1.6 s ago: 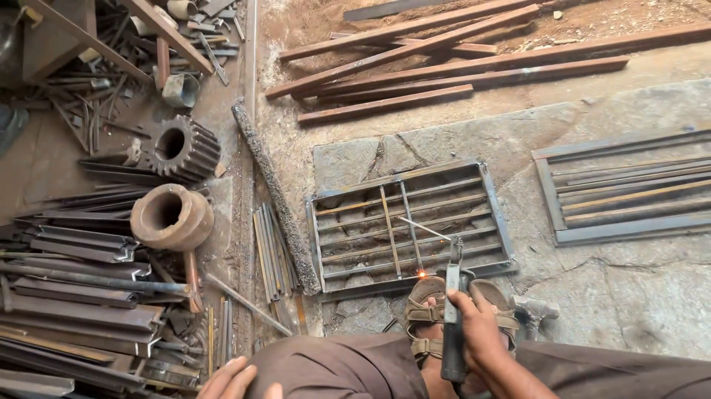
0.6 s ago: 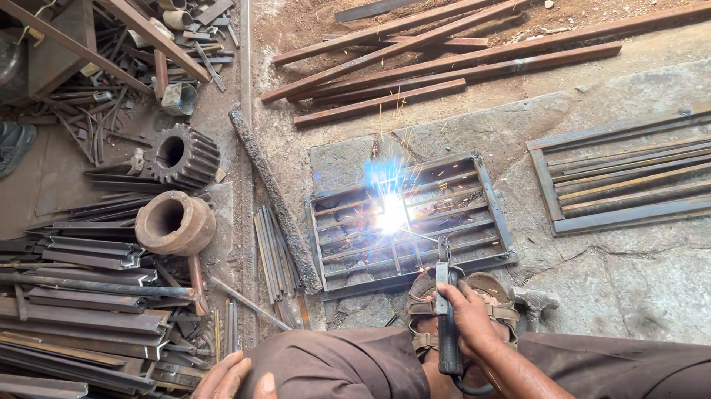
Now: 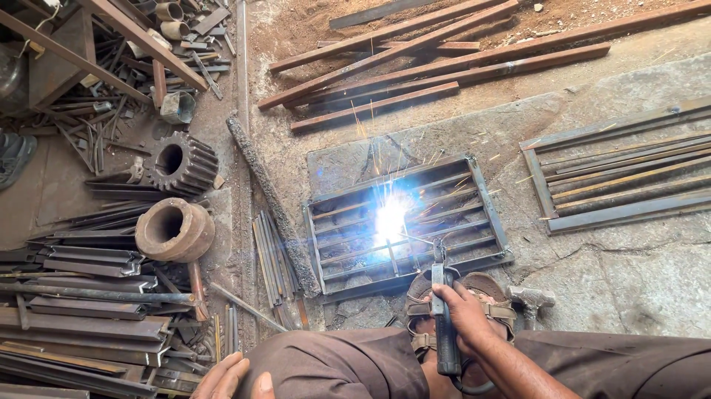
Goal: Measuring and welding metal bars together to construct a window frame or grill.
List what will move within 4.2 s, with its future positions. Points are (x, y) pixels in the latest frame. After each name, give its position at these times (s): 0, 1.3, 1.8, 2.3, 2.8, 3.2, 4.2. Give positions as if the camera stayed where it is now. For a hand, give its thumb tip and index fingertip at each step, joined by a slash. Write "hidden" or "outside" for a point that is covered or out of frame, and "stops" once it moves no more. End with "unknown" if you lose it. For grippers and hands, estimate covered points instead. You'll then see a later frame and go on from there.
welding electrode holder with rod: (443, 310) (458, 301) (459, 302) (458, 297) (434, 262) stops
right hand: (437, 286)/(435, 289) (454, 275)/(451, 280) (455, 273)/(450, 285) (457, 273)/(454, 278) (428, 250)/(443, 235) stops

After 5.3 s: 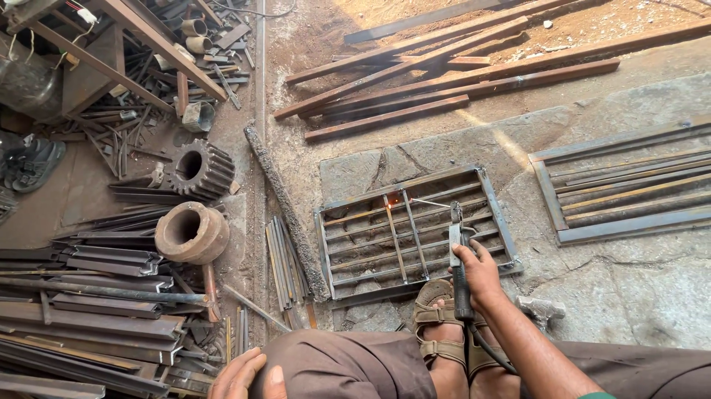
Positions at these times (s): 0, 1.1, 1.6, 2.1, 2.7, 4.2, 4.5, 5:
welding electrode holder with rod: (459, 264) (461, 267) (459, 269) (462, 318) (461, 334) (469, 330) (480, 330) (479, 332)
left hand: (276, 367)/(259, 357) (279, 369)/(261, 360) (284, 368)/(264, 358) (289, 360)/(271, 351) (292, 361)/(273, 352) (304, 352)/(286, 342) stops
right hand: (456, 248)/(469, 242) (458, 248)/(466, 244) (458, 249)/(463, 247) (453, 302)/(470, 284) (456, 317)/(466, 303) (468, 305)/(469, 300) (479, 309)/(487, 301) (478, 308)/(485, 301)

